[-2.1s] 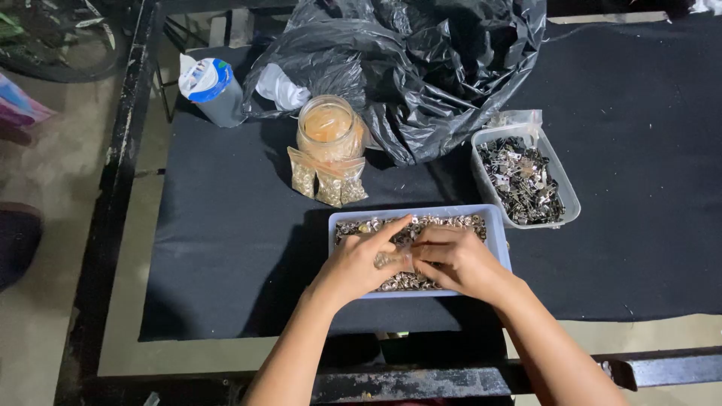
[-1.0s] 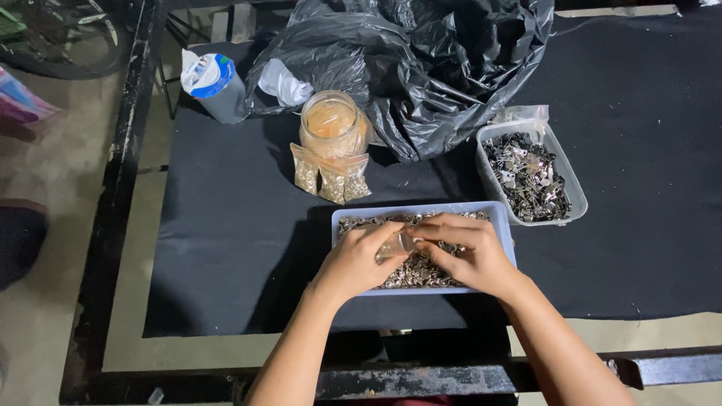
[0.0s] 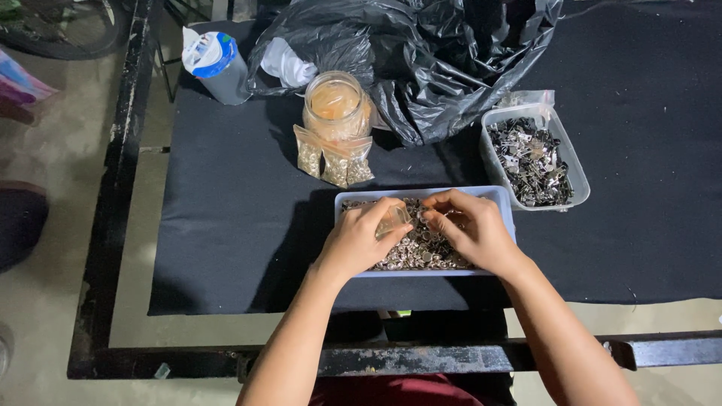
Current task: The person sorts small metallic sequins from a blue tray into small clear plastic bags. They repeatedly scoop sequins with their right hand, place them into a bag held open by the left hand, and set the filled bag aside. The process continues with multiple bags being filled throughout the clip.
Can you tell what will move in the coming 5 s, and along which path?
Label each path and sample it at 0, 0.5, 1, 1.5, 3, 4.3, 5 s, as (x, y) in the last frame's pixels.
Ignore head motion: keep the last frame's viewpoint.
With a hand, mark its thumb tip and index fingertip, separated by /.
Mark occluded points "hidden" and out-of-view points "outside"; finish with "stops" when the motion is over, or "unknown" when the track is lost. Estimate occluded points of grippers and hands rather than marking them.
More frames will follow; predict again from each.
small clear plastic bag, partly filled with sequins: (393, 219) (394, 222) (397, 232) (421, 230) (457, 206) (457, 213) (456, 224)
left hand: (403, 229)/(403, 205) (407, 231)/(406, 207) (413, 243)/(411, 223) (438, 242)/(438, 217) (410, 226)/(421, 217) (410, 229)/(415, 226) (422, 238)/(426, 230)
right hand: (425, 217)/(424, 211) (425, 215)/(425, 212) (419, 232)/(413, 227) (422, 256)/(415, 199) (452, 220)/(451, 207) (434, 229)/(440, 208) (422, 233)/(425, 227)

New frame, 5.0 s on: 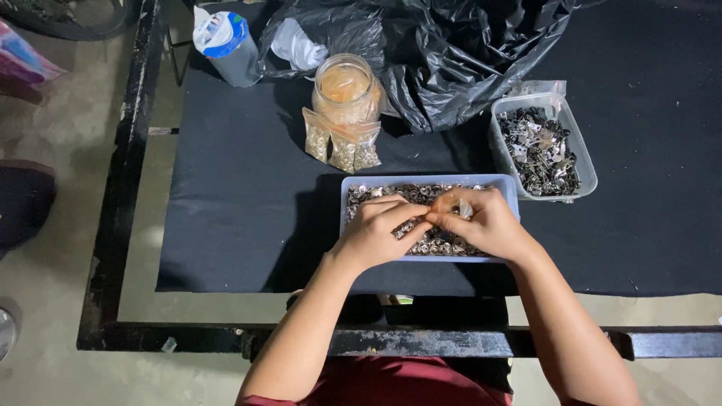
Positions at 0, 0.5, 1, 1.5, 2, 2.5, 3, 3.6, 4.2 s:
small clear plastic bag, partly filled with sequins: (463, 210) (467, 211) (466, 212) (476, 201) (457, 206) (434, 213) (488, 200) (475, 188) (450, 203)
left hand: (429, 222)/(433, 214) (433, 222)/(436, 211) (436, 221)/(438, 216) (412, 218)/(416, 218) (424, 209)/(428, 207) (425, 211)/(429, 209) (427, 210)/(432, 208) (429, 212)/(437, 205) (434, 196)/(441, 195)
right hand: (428, 217)/(431, 212) (433, 214)/(433, 216) (434, 218)/(433, 216) (445, 205)/(441, 201) (438, 216)/(437, 195) (424, 223)/(415, 194) (491, 176)/(473, 167) (464, 201)/(459, 180) (450, 218)/(449, 196)

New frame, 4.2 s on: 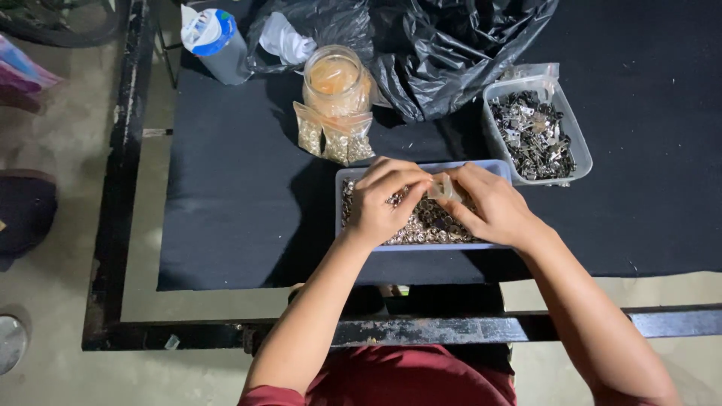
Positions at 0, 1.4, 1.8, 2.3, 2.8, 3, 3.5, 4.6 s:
small clear plastic bag, partly filled with sequins: (443, 189) (493, 171) (489, 170) (450, 206) (453, 200) (452, 203) (452, 204) (444, 212)
left hand: (426, 181)/(432, 180) (479, 229)/(467, 221) (441, 210)/(449, 208) (408, 192)/(419, 190) (403, 191)/(418, 188) (404, 195)/(417, 189) (410, 196)/(416, 189) (411, 203)/(416, 198)
right hand: (444, 204)/(443, 182) (489, 168)/(481, 166) (479, 168)/(473, 173) (429, 242)/(449, 211) (438, 205)/(447, 203) (436, 214)/(440, 206) (434, 208)/(441, 208) (430, 209)/(442, 220)

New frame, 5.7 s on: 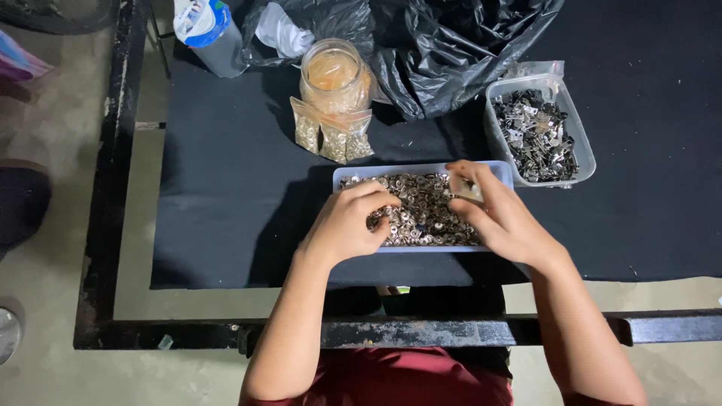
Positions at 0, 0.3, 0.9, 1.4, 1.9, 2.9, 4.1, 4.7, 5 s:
small clear plastic bag, partly filled with sequins: (466, 187) (452, 191) (447, 198) (445, 200) (443, 202) (450, 209) (450, 200) (454, 195) (476, 184)
left hand: (385, 218)/(398, 207) (392, 210)/(396, 209) (411, 211)/(414, 206) (401, 206)/(414, 190) (398, 198)/(417, 184) (406, 202)/(415, 200) (433, 233)/(428, 208) (412, 206)/(423, 197) (412, 214)/(420, 212)
right hand: (454, 201)/(448, 173) (443, 206)/(440, 181) (437, 209)/(443, 197) (444, 220)/(455, 204) (448, 221)/(456, 207) (450, 221)/(460, 214) (439, 225)/(444, 202) (443, 217)/(447, 194) (456, 192)/(461, 176)

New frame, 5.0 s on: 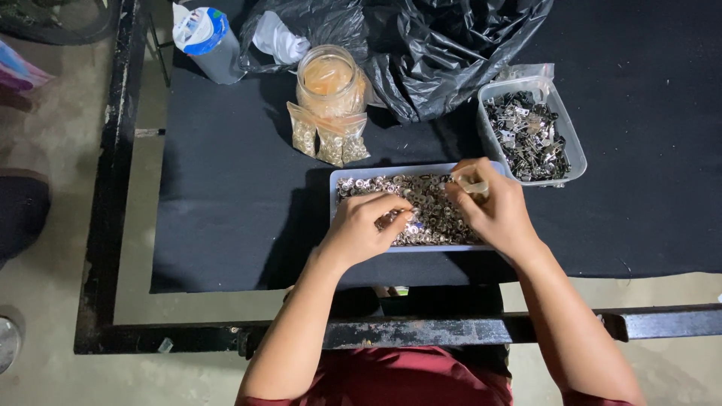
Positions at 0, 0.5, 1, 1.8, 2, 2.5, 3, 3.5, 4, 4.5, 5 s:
small clear plastic bag, partly filled with sequins: (472, 184) (439, 220) (438, 198) (461, 192) (444, 189) (462, 188) (460, 186) (447, 211) (444, 205) (437, 215) (439, 215)
left hand: (409, 213)/(417, 212) (373, 221)/(383, 218) (393, 226)/(394, 218) (415, 202)/(421, 193) (418, 209)/(421, 206) (413, 207)/(418, 205) (410, 208)/(421, 206) (417, 215)/(427, 208) (401, 206)/(424, 201) (419, 222)/(424, 206) (416, 212)/(418, 211)
right hand: (452, 191)/(457, 176) (431, 244)/(432, 225) (435, 218)/(452, 204) (440, 205)/(448, 192) (434, 211)/(438, 191) (440, 198)/(456, 182) (450, 205)/(453, 187) (433, 220)/(435, 213) (438, 218)/(446, 205) (439, 232)/(436, 201) (441, 227)/(434, 203)

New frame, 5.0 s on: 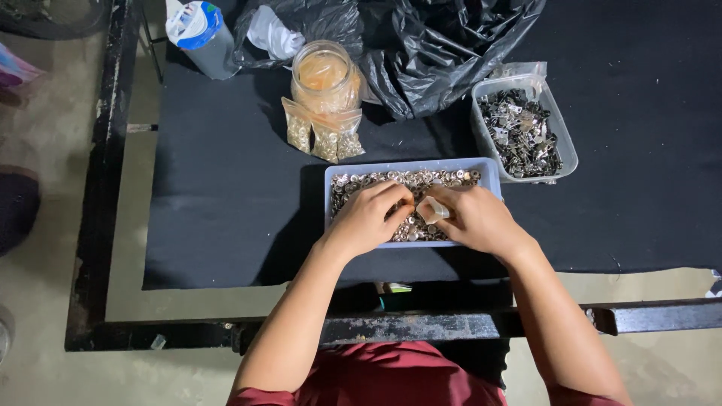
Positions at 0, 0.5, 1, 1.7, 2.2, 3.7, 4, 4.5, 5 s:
small clear plastic bag, partly filled with sequins: (433, 210) (432, 202) (440, 186) (425, 205) (376, 173) (385, 180) (386, 179) (389, 181) (382, 178)
left hand: (410, 207)/(412, 206) (408, 209)/(421, 199) (408, 207)/(416, 207) (431, 231)/(428, 174) (390, 180)/(384, 160) (399, 186)/(393, 168) (399, 186)/(394, 168) (403, 189)/(396, 171) (393, 182)/(389, 173)
right hand: (435, 222)/(428, 198) (427, 224)/(431, 192) (430, 202)/(432, 186) (429, 205)/(433, 190) (419, 215)/(412, 193) (410, 213)/(408, 201) (409, 199)/(409, 192) (406, 223)/(403, 207) (411, 203)/(411, 202)

